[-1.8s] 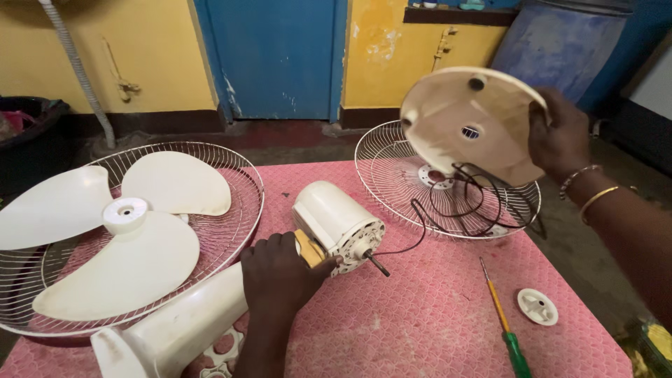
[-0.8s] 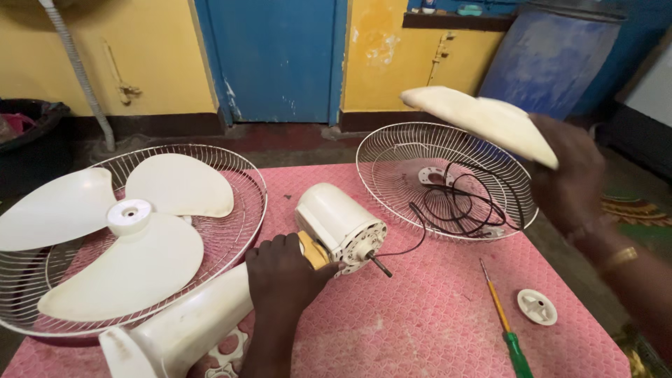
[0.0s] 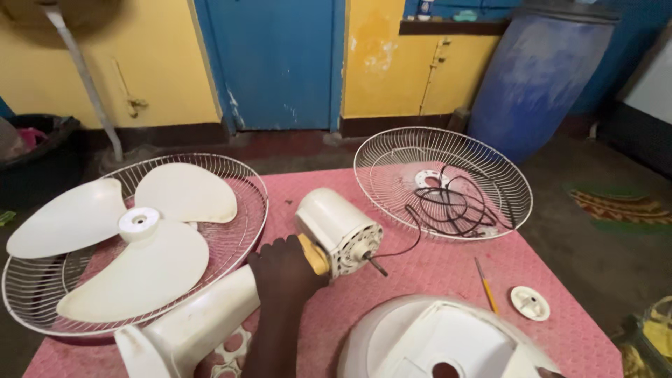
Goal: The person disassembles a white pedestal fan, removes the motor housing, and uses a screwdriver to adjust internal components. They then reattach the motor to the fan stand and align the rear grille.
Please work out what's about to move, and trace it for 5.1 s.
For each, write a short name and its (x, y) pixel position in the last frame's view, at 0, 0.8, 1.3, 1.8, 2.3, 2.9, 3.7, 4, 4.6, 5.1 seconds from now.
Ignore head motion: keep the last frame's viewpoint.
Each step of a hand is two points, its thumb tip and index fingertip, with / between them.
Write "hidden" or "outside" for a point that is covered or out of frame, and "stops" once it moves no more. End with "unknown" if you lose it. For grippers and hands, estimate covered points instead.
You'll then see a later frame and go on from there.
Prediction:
round white fan base: (446, 352) (393, 321) (380, 311) (370, 315) (371, 299) stops
white fan motor with stand column: (265, 275) (254, 242) (284, 171) (344, 160) (368, 167) (365, 182) (358, 190) stops
left hand: (325, 266)/(297, 245) (294, 230)/(279, 219) (342, 142)/(301, 121) (389, 118)/(368, 85) (402, 132)/(389, 103) (400, 150)/(386, 117) (380, 161)/(368, 138) stops
right hand: (495, 371)/(478, 350) outside/(429, 353) (400, 350)/(421, 305) (405, 326)/(381, 264) (387, 292)/(395, 251) (375, 313)/(393, 254) (371, 323)/(391, 258) (369, 324)/(388, 257) stops

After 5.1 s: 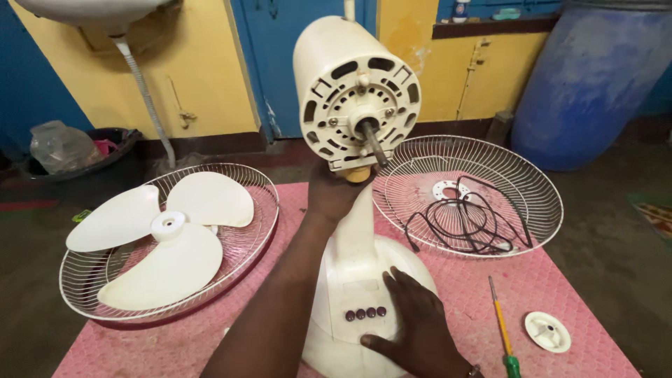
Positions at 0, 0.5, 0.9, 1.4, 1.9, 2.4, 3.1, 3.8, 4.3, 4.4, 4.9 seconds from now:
round white fan base: (368, 312) (367, 311) (363, 304) (360, 298) (359, 300) (368, 302) (431, 297) (393, 282) (372, 269) stops
white fan motor with stand column: (357, 200) (360, 197) (359, 191) (358, 190) (357, 193) (326, 177) (328, 166) (275, 194) (265, 212) (267, 215) (275, 217)
left hand: (379, 172)/(363, 148) (376, 185)/(346, 159) (379, 187)/(346, 161) (383, 236)/(344, 207) (380, 232)/(342, 216) (362, 224)/(334, 207) (381, 209)/(376, 200) (326, 210)/(334, 205) (308, 215)/(357, 213) (305, 216)/(361, 213) (304, 221)/(355, 213)
right hand: (364, 341)/(388, 270) (402, 298)/(438, 276) (396, 302)/(426, 282) (402, 301)/(433, 286) (414, 305)/(419, 306) (418, 303)/(400, 300) (419, 292)/(399, 280) (367, 300)/(371, 267) (335, 322)/(365, 246) (324, 319)/(356, 245) (353, 313)/(372, 269)

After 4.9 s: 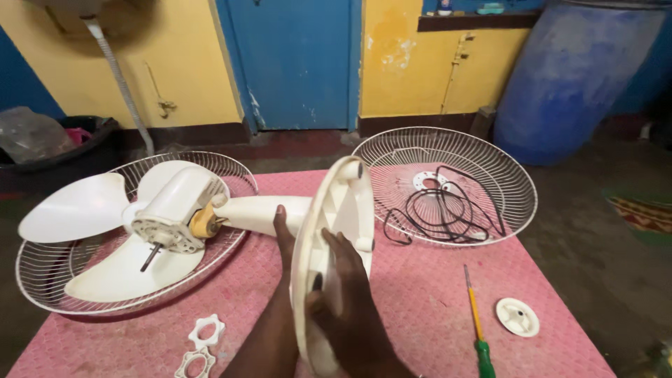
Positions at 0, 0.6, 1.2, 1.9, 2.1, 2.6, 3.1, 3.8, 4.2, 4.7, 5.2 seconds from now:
round white fan base: (334, 262) (333, 270) (334, 267) (328, 280) (337, 281) (337, 281) (337, 281) (327, 266) (327, 261) (327, 268) (326, 261)
white fan motor with stand column: (242, 213) (238, 222) (231, 224) (231, 224) (231, 224) (231, 224) (231, 224) (234, 219) stops
white star-shaped lock nut: (195, 365) (195, 365) (195, 365) (187, 335) (222, 282) (383, 291) (348, 260) (341, 261) (340, 256) (343, 263) (344, 263)
left hand: (277, 219)/(330, 211) (267, 216)/(323, 214) (201, 322)/(177, 314) (197, 345)/(178, 312) (206, 309)/(214, 251) (369, 290)/(379, 278) (224, 274)/(239, 278) (293, 267)/(321, 260) (298, 267)/(325, 260) (302, 265)/(330, 259) (305, 262)/(331, 256)
right hand: (323, 310)/(343, 266) (412, 288)/(419, 266) (337, 308)/(348, 266) (341, 304)/(351, 267) (365, 292)/(378, 250) (378, 320)/(387, 262) (345, 276)/(352, 241) (341, 285)/(347, 246) (336, 275)/(344, 239) (340, 279)/(346, 243) (342, 282)/(350, 249)

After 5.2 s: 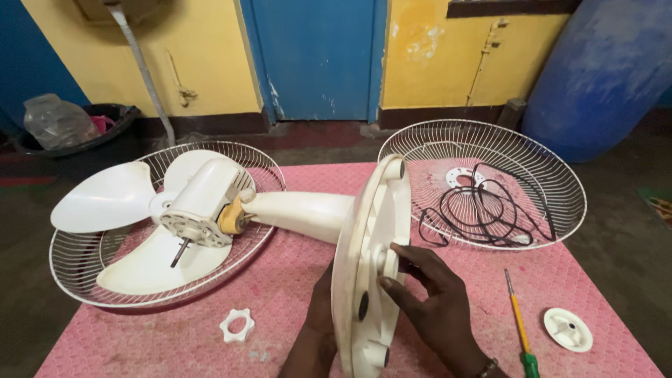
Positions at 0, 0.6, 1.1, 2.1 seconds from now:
round white fan base: (372, 262) (378, 268) (386, 277) (388, 284)
white star-shaped lock nut: (390, 265) (392, 258) (397, 251) (390, 261)
left hand: (339, 259)/(366, 253) (348, 254)/(373, 247) (325, 266)/(361, 253) (322, 266)/(355, 256)
right hand: (385, 285)/(394, 248) (389, 276)/(399, 241) (399, 270)/(403, 234) (386, 286)/(398, 240)

